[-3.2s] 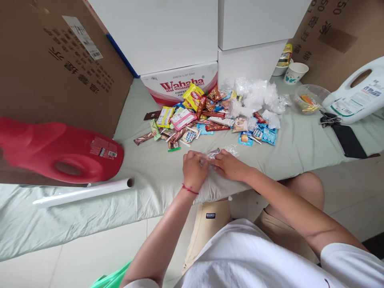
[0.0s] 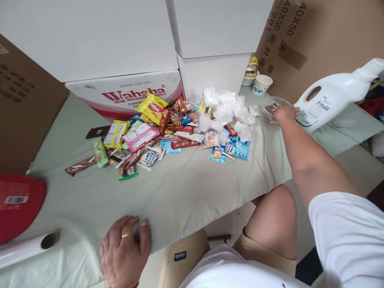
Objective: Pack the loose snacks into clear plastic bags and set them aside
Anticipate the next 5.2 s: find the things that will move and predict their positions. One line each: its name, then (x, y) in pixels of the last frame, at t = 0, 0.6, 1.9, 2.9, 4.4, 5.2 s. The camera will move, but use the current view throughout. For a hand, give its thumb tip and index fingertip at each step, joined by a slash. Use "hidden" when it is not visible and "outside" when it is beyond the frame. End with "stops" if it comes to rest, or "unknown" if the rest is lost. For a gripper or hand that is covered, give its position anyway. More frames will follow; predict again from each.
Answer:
clear plastic sheet: hidden (219, 117) (179, 177) (183, 183) (181, 198) (179, 173)
left hand: (141, 226)/(138, 222) (139, 228)/(140, 233) (170, 187)/(169, 185) (179, 186)/(178, 188) (164, 182)/(166, 180) (160, 180)/(162, 180)
right hand: (273, 98)/(273, 110) (219, 116)/(215, 116) (190, 178)/(196, 177) (187, 180)/(194, 180) (188, 190)/(193, 187) (196, 174)/(199, 173)

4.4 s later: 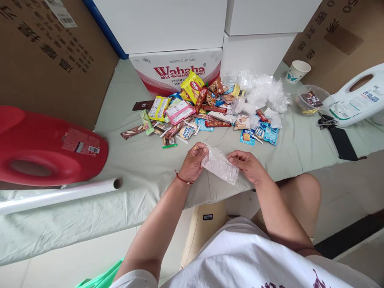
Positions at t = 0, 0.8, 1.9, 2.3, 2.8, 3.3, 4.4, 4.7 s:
clear plastic sheet: (220, 165) (218, 144) (214, 154) (219, 158) (226, 166) (220, 160) (224, 162) (234, 168)
left hand: (209, 148)/(205, 150) (205, 146)/(202, 149) (191, 143)/(190, 147) (184, 142)/(180, 146) (191, 143)/(183, 145) (240, 173)/(235, 180) (246, 179)/(235, 174) (224, 175)/(216, 167)
right hand: (228, 158)/(228, 159) (235, 147)/(234, 148) (232, 157)/(232, 158) (246, 185)/(246, 187) (258, 165)/(258, 166) (242, 181)/(236, 181) (246, 174)/(245, 178) (263, 166)/(261, 171)

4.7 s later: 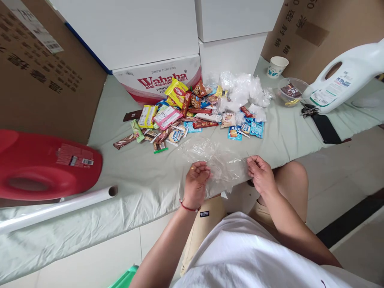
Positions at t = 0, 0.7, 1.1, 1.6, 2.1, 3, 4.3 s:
clear plastic sheet: (221, 163) (202, 174) (199, 180) (209, 175) (208, 164) (213, 160) (207, 166)
left hand: (211, 171)/(204, 165) (185, 206)/(185, 211) (167, 224)/(166, 216) (179, 158)/(181, 165) (176, 155)/(175, 146) (191, 162)/(188, 149) (192, 154)/(190, 144)
right hand: (247, 158)/(248, 163) (205, 156)/(206, 146) (203, 159)/(205, 162) (218, 148)/(220, 151) (223, 140)/(223, 143) (242, 174)/(238, 171) (209, 154)/(206, 153)

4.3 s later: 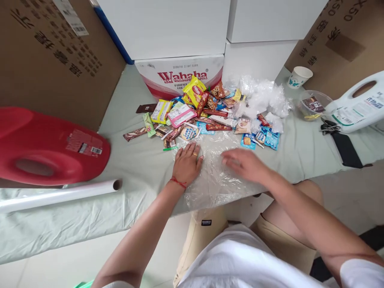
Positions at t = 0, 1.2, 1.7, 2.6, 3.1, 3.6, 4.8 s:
red snack bar: (202, 104) (209, 102) (203, 166) (209, 165) stops
red snack bar: (215, 113) (215, 113) (215, 113) (209, 157) (208, 162) stops
red snack bar: (218, 127) (218, 127) (218, 127) (218, 127) (218, 127) (214, 127) (207, 158)
left hand: (202, 156)/(200, 145) (200, 155)/(201, 147) (192, 156)/(200, 147) (191, 155)/(201, 147) (191, 155)/(201, 148) (190, 155)/(200, 148) (194, 153)/(200, 148)
right hand: (223, 161)/(219, 158) (206, 101)/(211, 102) (209, 168)/(208, 164) (214, 163)/(213, 157) (215, 166)/(216, 163) (216, 134)/(212, 131) (208, 151)/(204, 154)

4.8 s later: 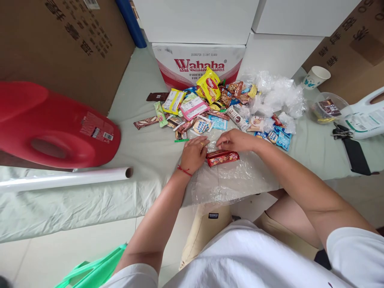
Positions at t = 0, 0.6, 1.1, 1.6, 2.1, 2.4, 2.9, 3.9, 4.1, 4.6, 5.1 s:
clear plastic sheet: (224, 168) (225, 165) (224, 168) (228, 159) (229, 162) (229, 162) (225, 165) (225, 163) (224, 162) (223, 157) (223, 153)
red snack bar: (277, 121) (277, 121) (277, 121) (277, 118) (278, 116) (251, 124) (215, 152) (222, 149) stops
left hand: (205, 147)/(210, 142) (206, 148)/(211, 142) (205, 147)/(210, 142) (205, 147)/(210, 142) (208, 144)/(210, 143) (207, 142)/(210, 143) (204, 138)/(210, 143) (212, 156)/(219, 153) (218, 159)/(220, 152) (214, 151)/(217, 154) (212, 159)/(217, 147)
right hand: (220, 146)/(216, 148) (229, 119)/(228, 119) (191, 124)/(185, 117) unknown

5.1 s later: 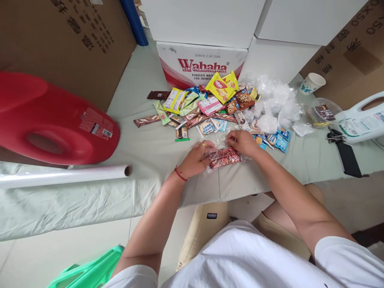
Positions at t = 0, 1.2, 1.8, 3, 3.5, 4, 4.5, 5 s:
clear plastic sheet: (223, 154) (220, 152) (225, 149) (224, 151) (222, 157) (220, 158) (233, 153) (229, 154)
red snack bar: (226, 162) (216, 165) hidden (231, 160) (223, 162) (222, 163) (226, 161) (231, 160)
red snack bar: (225, 158) (213, 161) hidden (230, 155) (223, 158) (222, 159) (226, 157) (230, 155)
red snack bar: (224, 154) (212, 159) hidden (229, 151) (225, 154) (223, 156) (227, 154) (230, 152)
red snack bar: (223, 151) (209, 155) hidden (227, 148) (222, 151) (221, 152) (229, 151) (227, 149)
left hand: (213, 159)/(218, 147) (202, 162)/(190, 157) (220, 166)/(225, 159) (219, 160)/(221, 151) (199, 156)/(202, 153) unknown
right hand: (228, 141)/(227, 141) (214, 164)/(210, 152) (217, 163)/(211, 152) (220, 139)/(219, 139) (228, 167)/(212, 163) (227, 168)/(213, 168) (231, 169)/(223, 172) (238, 146)/(241, 150)

